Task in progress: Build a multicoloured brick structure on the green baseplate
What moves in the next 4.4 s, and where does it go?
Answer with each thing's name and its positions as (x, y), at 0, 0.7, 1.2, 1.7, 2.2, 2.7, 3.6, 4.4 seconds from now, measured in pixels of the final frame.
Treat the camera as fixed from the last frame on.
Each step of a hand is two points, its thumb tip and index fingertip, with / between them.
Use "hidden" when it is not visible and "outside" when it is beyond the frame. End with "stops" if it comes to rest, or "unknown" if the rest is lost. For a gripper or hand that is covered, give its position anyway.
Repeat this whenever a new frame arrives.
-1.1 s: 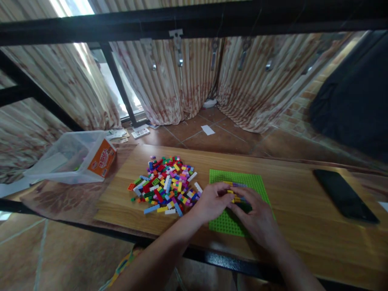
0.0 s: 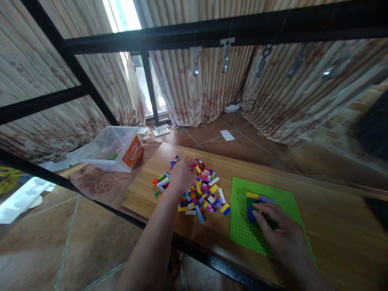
red brick: (193, 166) (205, 164) (215, 170) (226, 177) (238, 184) (238, 184) (258, 200) (257, 203)
small blue brick: hidden hidden (260, 206) (260, 207) (235, 210) hidden hidden hidden
left hand: (192, 170)/(198, 166) (208, 169)/(209, 163) (262, 204)/(258, 200) (263, 204)/(258, 202) (243, 185)/(241, 181) (242, 186)/(240, 181) (252, 204)/(254, 201) (251, 207)/(258, 202)
right hand: (255, 214)/(252, 207) (284, 205)/(280, 200) (261, 214)/(259, 202) (261, 213)/(257, 206) (236, 215)/(234, 210) (244, 203)/(242, 193) (258, 204)/(254, 197) (264, 200)/(261, 195)

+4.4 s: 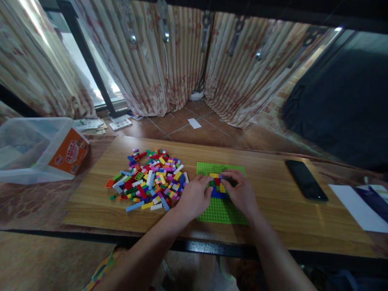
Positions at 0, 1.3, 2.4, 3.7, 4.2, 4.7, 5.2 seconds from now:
left hand: (212, 188)/(217, 182) (213, 195)/(216, 188) (180, 162)/(185, 163) (128, 190)/(127, 188) (135, 183)/(135, 177) (142, 180)/(140, 180) (173, 167)/(172, 170)
right hand: (222, 179)/(220, 175) (222, 179)/(220, 172) (223, 179)/(224, 177) (232, 177)/(230, 176) (231, 178)/(229, 177) (242, 175)/(239, 174) (236, 177)/(233, 174)

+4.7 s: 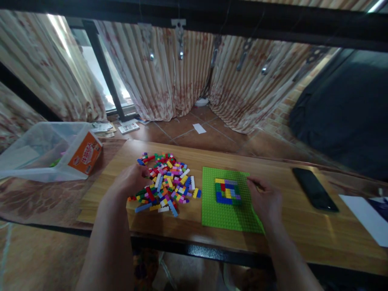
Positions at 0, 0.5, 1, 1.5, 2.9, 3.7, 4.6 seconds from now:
lime green brick: hidden (179, 166) (223, 193) (225, 190) (224, 192) stops
left hand: (151, 182)/(148, 182) (182, 171)/(180, 173) (226, 192)/(225, 190) (221, 189)/(220, 185) (214, 190)/(219, 190) (216, 197)/(224, 188) (217, 198)/(224, 192)
right hand: (248, 181)/(245, 179) (242, 183)/(239, 180) (226, 198)/(223, 190) (229, 195)/(225, 189) (225, 195)/(222, 191) (227, 191)/(222, 189) (226, 188)/(225, 191)

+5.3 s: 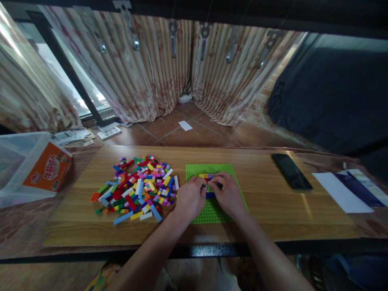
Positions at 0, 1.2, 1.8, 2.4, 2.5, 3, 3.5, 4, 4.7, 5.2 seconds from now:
right hand: (210, 182)/(209, 185) (211, 188)/(205, 184) (211, 193)/(206, 182) (211, 189)/(205, 182) (211, 190)/(205, 183) (210, 190)/(206, 183) (209, 192)/(207, 185) (210, 190)/(208, 185) (209, 189)/(207, 185) (214, 186)/(211, 183)

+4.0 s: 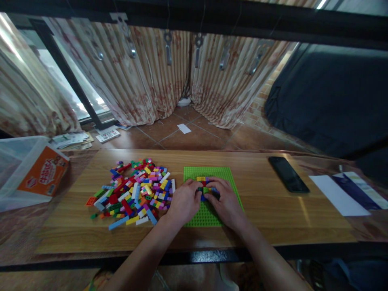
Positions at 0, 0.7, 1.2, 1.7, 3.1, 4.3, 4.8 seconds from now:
dark blue brick: hidden hidden hidden hidden (168, 181) (168, 186) (183, 179)
left hand: (199, 192)/(204, 189) (199, 193)/(204, 190) (199, 193)/(205, 193) (199, 196)/(203, 199) (174, 175)/(180, 171) (163, 192)/(175, 182) (182, 185)/(189, 175)
right hand: (207, 194)/(205, 189) (206, 193)/(204, 189) (211, 190)/(208, 186) (210, 190)/(208, 187) (209, 188)/(209, 175) (193, 189)/(200, 173) (215, 180)/(210, 173)

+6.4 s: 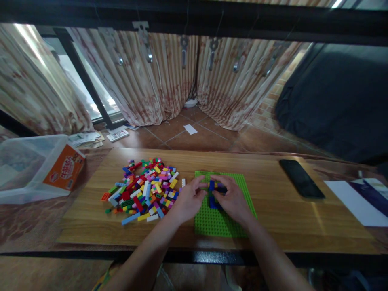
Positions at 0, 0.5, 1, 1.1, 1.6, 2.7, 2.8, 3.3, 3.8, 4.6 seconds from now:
narrow yellow brick: hidden hidden hidden hidden hidden (174, 182) (176, 182) (185, 175) (212, 186) (217, 183)
left hand: (205, 192)/(206, 177) (206, 194)/(206, 177) (206, 195)/(208, 178) (207, 195)/(208, 178) (207, 197)/(208, 178) (173, 183)/(175, 180) (174, 184)/(174, 181) (184, 179)/(185, 177) (208, 189)/(213, 181) (207, 190)/(216, 179)
right hand: (216, 191)/(210, 178) (213, 190)/(211, 178) (212, 190)/(209, 180) (212, 190)/(209, 179) (212, 190)/(209, 178) (226, 181)/(223, 175) (226, 180)/(224, 176) (226, 181)/(222, 176) (215, 188)/(210, 183) (220, 186)/(216, 183)

